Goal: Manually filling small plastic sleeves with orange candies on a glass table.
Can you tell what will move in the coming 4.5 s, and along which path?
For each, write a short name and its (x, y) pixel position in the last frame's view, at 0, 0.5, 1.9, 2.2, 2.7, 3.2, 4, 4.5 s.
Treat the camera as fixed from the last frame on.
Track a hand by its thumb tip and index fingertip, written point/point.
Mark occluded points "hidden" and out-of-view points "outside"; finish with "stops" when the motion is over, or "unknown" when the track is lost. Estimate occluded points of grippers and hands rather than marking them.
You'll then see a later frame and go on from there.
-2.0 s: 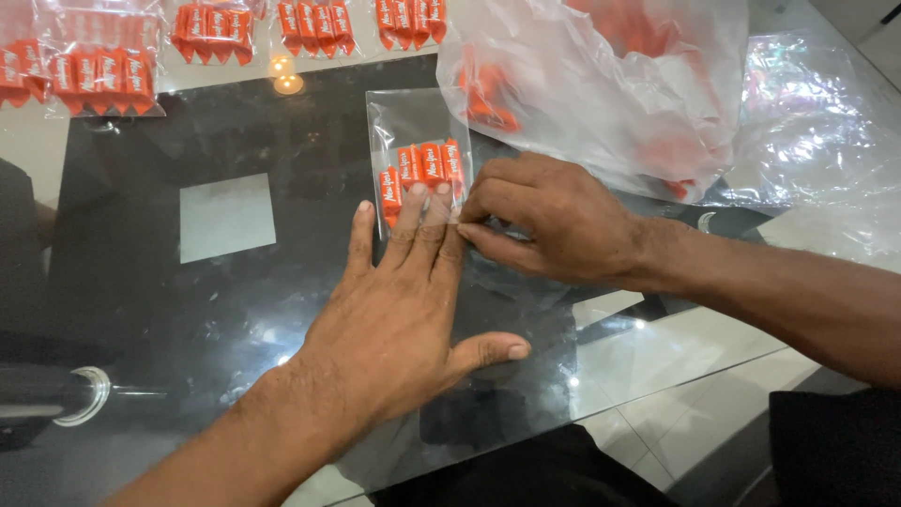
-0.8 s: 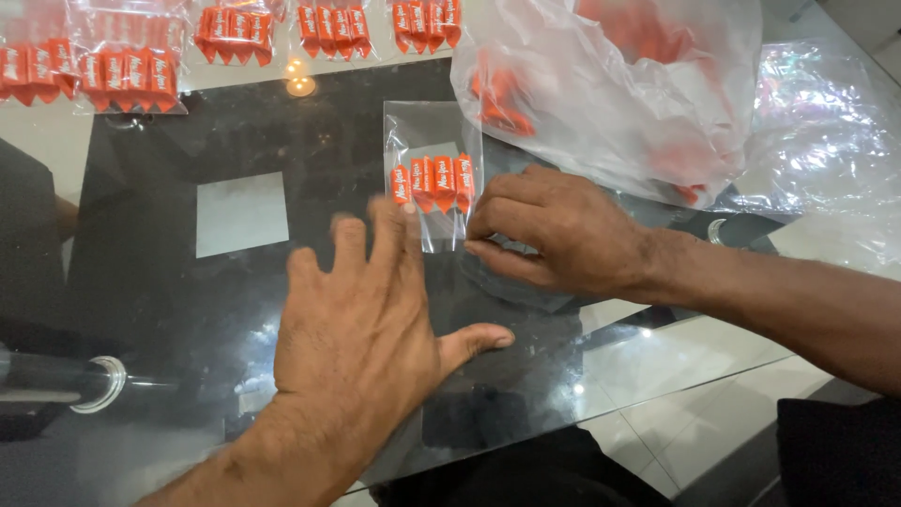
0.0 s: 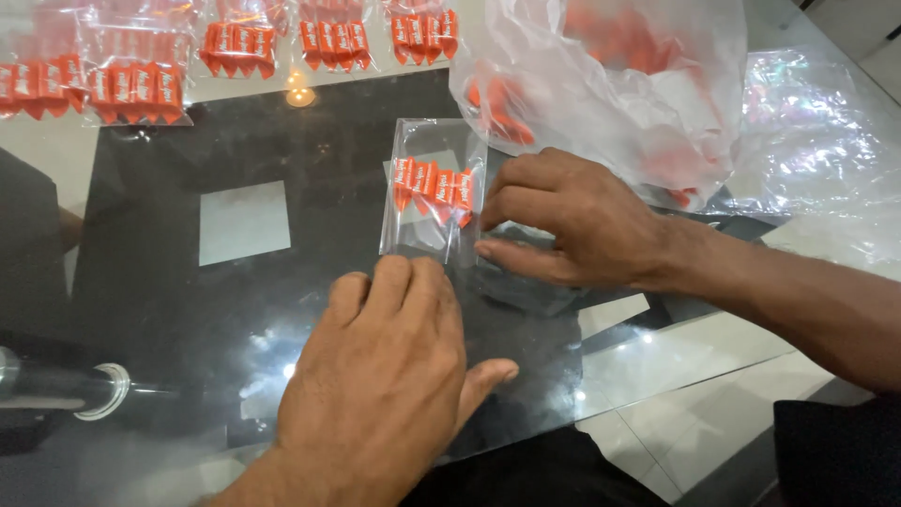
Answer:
left hand: (512, 369)/(425, 303) (521, 376)/(455, 235) (524, 354)/(471, 210) (513, 364)/(470, 216) (517, 384)/(449, 235) (516, 349)/(445, 209) (494, 332)/(457, 209) (489, 331)/(470, 185)
right hand: (480, 249)/(488, 231) (469, 261)/(487, 243) (468, 284)/(464, 274) (486, 204)/(463, 169) (486, 220)/(440, 171) (478, 223)/(434, 166) (481, 227)/(445, 177) (489, 215)/(465, 154)

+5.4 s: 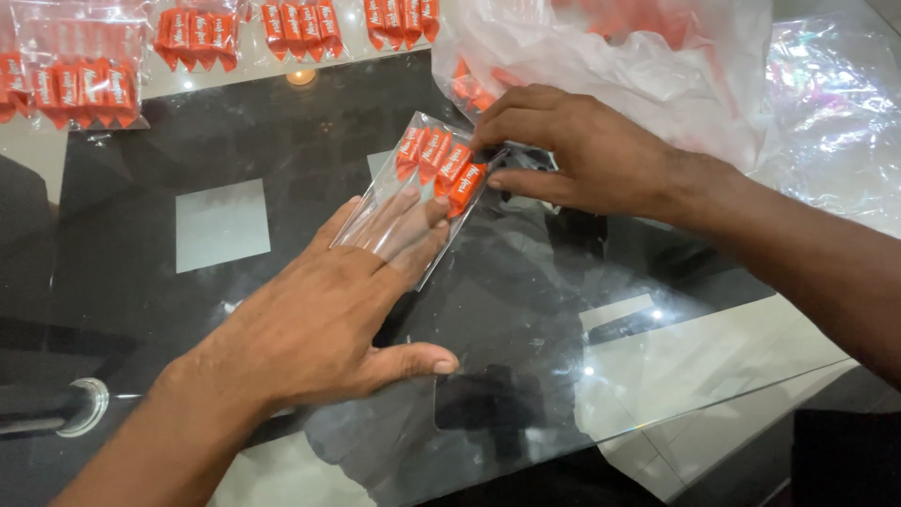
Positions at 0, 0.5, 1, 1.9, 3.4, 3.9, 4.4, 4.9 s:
clear sleeve with four orange candies: (422, 190) (425, 185) (424, 182) (432, 187) (424, 198) (420, 198) (358, 213) (319, 128)
left hand: (459, 369)/(449, 224) (474, 382)/(457, 218) (483, 371)/(456, 211) (475, 355)/(458, 223) (464, 383)/(444, 231) (390, 255)/(406, 241) (309, 201)/(308, 242) (218, 108)/(221, 79)
right hand: (492, 185)/(472, 148) (492, 186)/(472, 153) (488, 191)/(467, 153) (491, 188)/(468, 145) (467, 284)/(397, 173) (476, 162)/(418, 101) (374, 166)/(325, 168) (339, 77)/(350, 76)

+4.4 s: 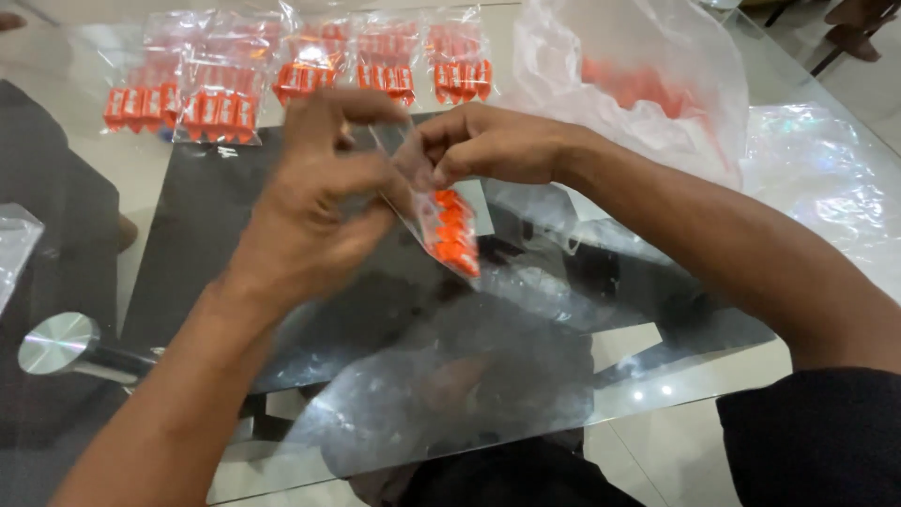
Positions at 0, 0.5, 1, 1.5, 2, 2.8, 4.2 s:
clear sleeve with four orange candies: (438, 211) (408, 154) (396, 172) (389, 153) (390, 157) stops
left hand: (415, 193)/(416, 217) (353, 131)/(346, 115) (354, 135)/(360, 133) (350, 131)/(354, 144) (352, 149)/(321, 115) (383, 169)/(366, 122) (385, 166)/(379, 150)
right hand: (448, 183)/(409, 183) (430, 120)/(436, 120) (419, 114)/(412, 116) (418, 105)/(422, 115) (422, 111)/(426, 74) (423, 140)/(399, 117) (399, 169)/(396, 143)

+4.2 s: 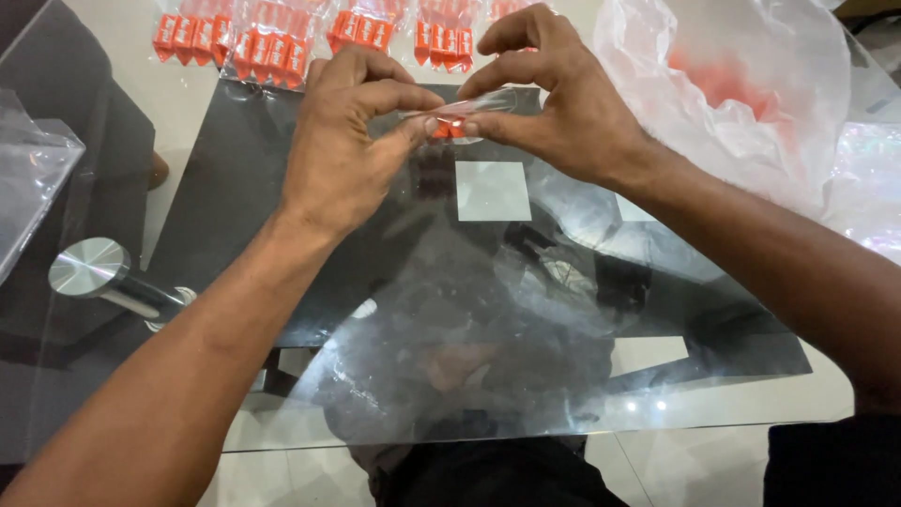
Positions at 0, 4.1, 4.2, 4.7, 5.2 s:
clear sleeve with four orange candies: (453, 120) (358, 45) stops
white plastic bag of candies: (725, 96) (668, 136) (666, 139) (674, 128) (685, 118)
left hand: (445, 122)/(441, 102) (442, 162)/(410, 93) (445, 163)/(411, 96) stops
right hand: (458, 127)/(460, 97) (660, 92)/(679, 102) (652, 115)/(680, 121) (678, 118)/(715, 98) (602, 115)/(607, 86)

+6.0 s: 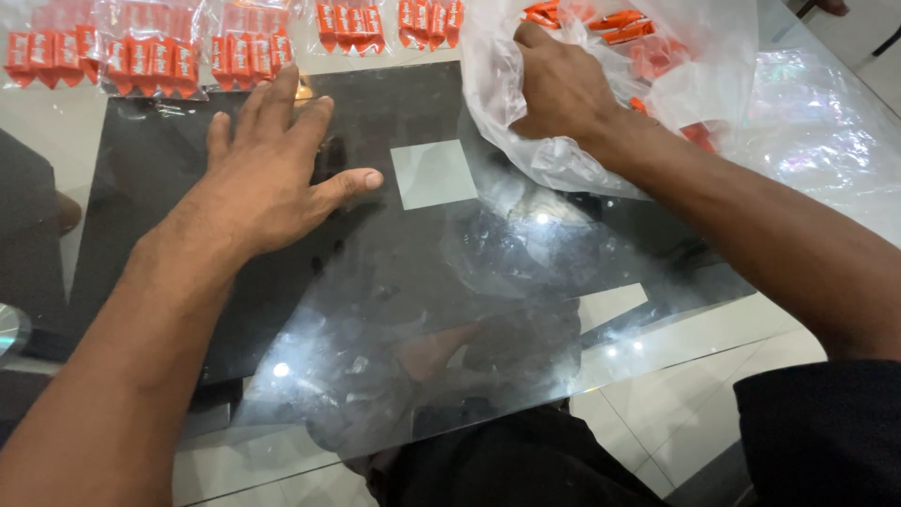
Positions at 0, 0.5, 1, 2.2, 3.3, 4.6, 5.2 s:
handful of orange candies: hidden (626, 34) (496, 167) (512, 176) stops
left hand: (373, 176)/(326, 105) (372, 182)/(327, 110) (371, 189)/(325, 113) (378, 196)/(336, 118) (380, 196)/(337, 127) (388, 177)/(366, 106) (347, 100)/(356, 116)
right hand: (510, 116)/(515, 72) outside/(586, 27) (467, 199)/(495, 172) (790, 166)/(782, 116) (776, 174)/(767, 154) (852, 57)/(844, 50) (369, 83)/(380, 57)

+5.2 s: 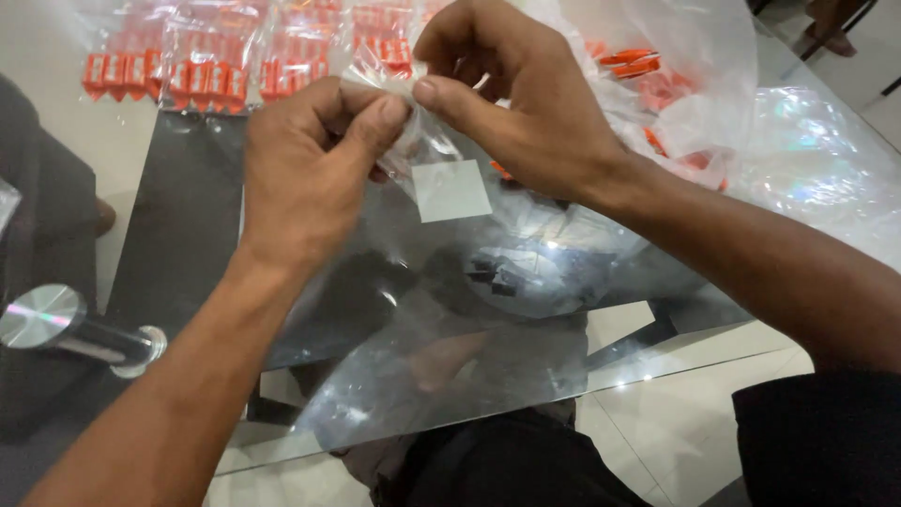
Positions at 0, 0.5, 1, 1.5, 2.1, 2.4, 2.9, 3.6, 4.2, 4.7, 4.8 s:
empty clear plastic sleeve: (408, 124) (392, 144) (381, 162) (382, 97) (429, 116) (435, 129) (417, 157) (427, 132) (442, 122) (407, 150) (410, 142)
left hand: (400, 101)/(404, 116) (400, 113)/(392, 142) (372, 93)/(366, 157) (330, 67)/(328, 79) (371, 112)/(367, 124) (447, 122)/(351, 9) (525, 207)/(435, 58) (429, 95)/outside (467, 128)/(402, 19) (403, 138)/(343, 9) (455, 179)/(369, 11)
right hand: (421, 87)/(432, 65) (418, 208)/(427, 136) (437, 159)/(423, 57) (510, 35)/(468, 61) (513, 18)/(465, 35) (478, 90)/(441, 33) (582, 105)/(356, 117) (567, 103)/(377, 109) (586, 123)/(366, 115) (558, 81)/(374, 137) (505, 80)/(393, 136)

